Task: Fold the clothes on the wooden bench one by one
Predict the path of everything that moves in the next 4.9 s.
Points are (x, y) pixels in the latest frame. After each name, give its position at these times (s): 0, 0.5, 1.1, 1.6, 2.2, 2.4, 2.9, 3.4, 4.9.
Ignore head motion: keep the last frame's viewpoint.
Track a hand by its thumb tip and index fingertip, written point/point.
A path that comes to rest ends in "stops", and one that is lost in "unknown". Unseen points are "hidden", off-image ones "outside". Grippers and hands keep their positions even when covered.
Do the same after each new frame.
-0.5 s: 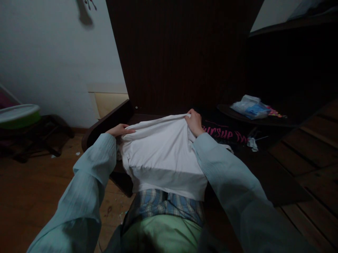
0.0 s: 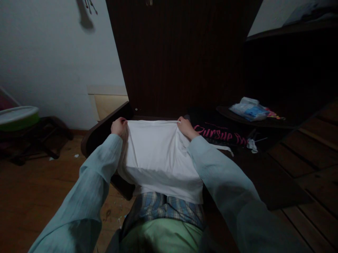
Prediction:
left hand: (127, 122)/(126, 119) (151, 142)/(146, 135) (154, 140)/(150, 133) (150, 139)/(148, 135) (136, 138)/(132, 139) (135, 135)/(133, 137) (119, 131)/(116, 128) (126, 138)/(126, 137) (148, 136)/(143, 136)
right hand: (178, 124)/(176, 121) (162, 143)/(168, 135) (164, 139)/(170, 132) (159, 136)/(160, 130) (159, 142)/(159, 135) (159, 142)/(159, 135) (159, 142)/(159, 135) (159, 144)/(159, 137) (153, 134)/(151, 133)

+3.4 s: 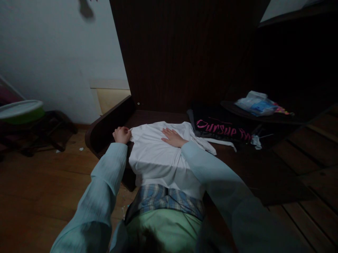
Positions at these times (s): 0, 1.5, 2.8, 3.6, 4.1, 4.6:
left hand: (129, 132)/(129, 132) (151, 131)/(146, 131) (128, 126)/(126, 127) (145, 128)/(145, 131) (142, 145)/(146, 139) (140, 142)/(142, 140)
right hand: (162, 139)/(161, 132) (155, 129)/(154, 128) (154, 135)/(154, 128) (160, 129)/(161, 125) (162, 134)/(161, 128) (164, 135)/(161, 130)

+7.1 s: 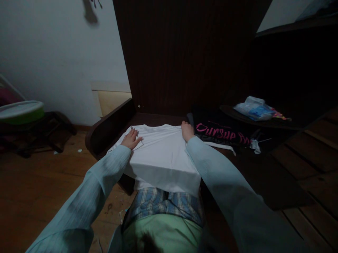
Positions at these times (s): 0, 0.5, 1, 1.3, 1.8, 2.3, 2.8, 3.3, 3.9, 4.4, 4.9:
left hand: (141, 137)/(137, 131) (141, 140)/(140, 135) (165, 144)/(166, 137) (160, 141)/(159, 138) (160, 140)/(168, 135) (162, 130)/(163, 128) (171, 134)/(168, 137) (170, 134)/(169, 136) (171, 133)/(167, 135) (171, 127)/(170, 127) (172, 133)/(172, 126)
right hand: (186, 126)/(183, 125) (172, 150)/(169, 144) (179, 139)/(181, 130) (179, 139)/(181, 137) (179, 126)/(180, 122) (175, 133)/(173, 129) (184, 136)/(186, 139) (175, 152)/(178, 148) (181, 153)/(178, 152) stops

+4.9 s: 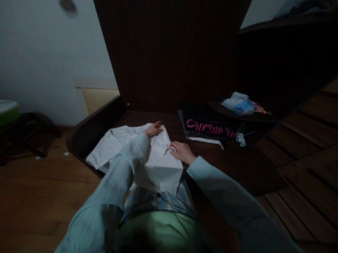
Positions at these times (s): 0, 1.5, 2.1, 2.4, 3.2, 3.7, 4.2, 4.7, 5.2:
left hand: (163, 131)/(163, 123) (159, 138)/(160, 134) (149, 141)/(151, 141) (148, 141)/(148, 142) (124, 147)/(120, 140) (138, 135)/(133, 131) (140, 133)/(140, 128) (145, 129)/(144, 126) (144, 127)/(139, 121)
right hand: (173, 150)/(170, 148) (171, 146)/(167, 144) (173, 152)/(168, 149) (173, 152)/(168, 149) (153, 144)/(154, 137) (163, 136)/(164, 130) (160, 134)/(161, 127) (156, 136)/(157, 130) unknown

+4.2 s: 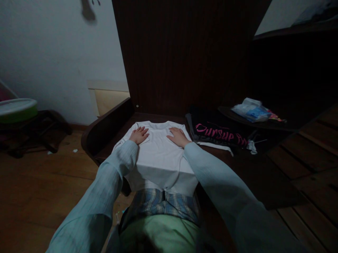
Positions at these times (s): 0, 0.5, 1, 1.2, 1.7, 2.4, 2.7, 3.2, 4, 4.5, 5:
left hand: (148, 135)/(147, 130) (153, 132)/(152, 129) (152, 130)/(148, 123) (138, 132)/(130, 128) (132, 138)/(128, 136) (155, 142)/(154, 139) (147, 149)/(144, 145) (131, 157)/(127, 155) (147, 152)/(145, 150) (144, 147)/(143, 145) (156, 147)/(153, 141)

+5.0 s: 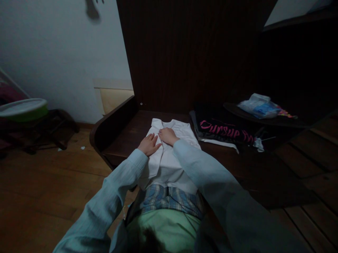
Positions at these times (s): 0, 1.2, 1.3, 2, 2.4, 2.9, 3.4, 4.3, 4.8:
left hand: (160, 143)/(157, 137) (160, 141)/(157, 134) (160, 141)/(157, 134) (161, 141)/(158, 135) (161, 140)/(157, 132) (158, 133)/(156, 127) (163, 137)/(163, 129) (163, 138)/(164, 132) (162, 138)/(165, 132)
right hand: (158, 133)/(159, 133) (156, 128)/(151, 123) (155, 129)/(150, 126) (149, 127)/(152, 124) (165, 119)/(164, 116) (174, 133)/(175, 128) (183, 129)/(180, 123) (165, 131)/(165, 125) (169, 132)/(168, 131)

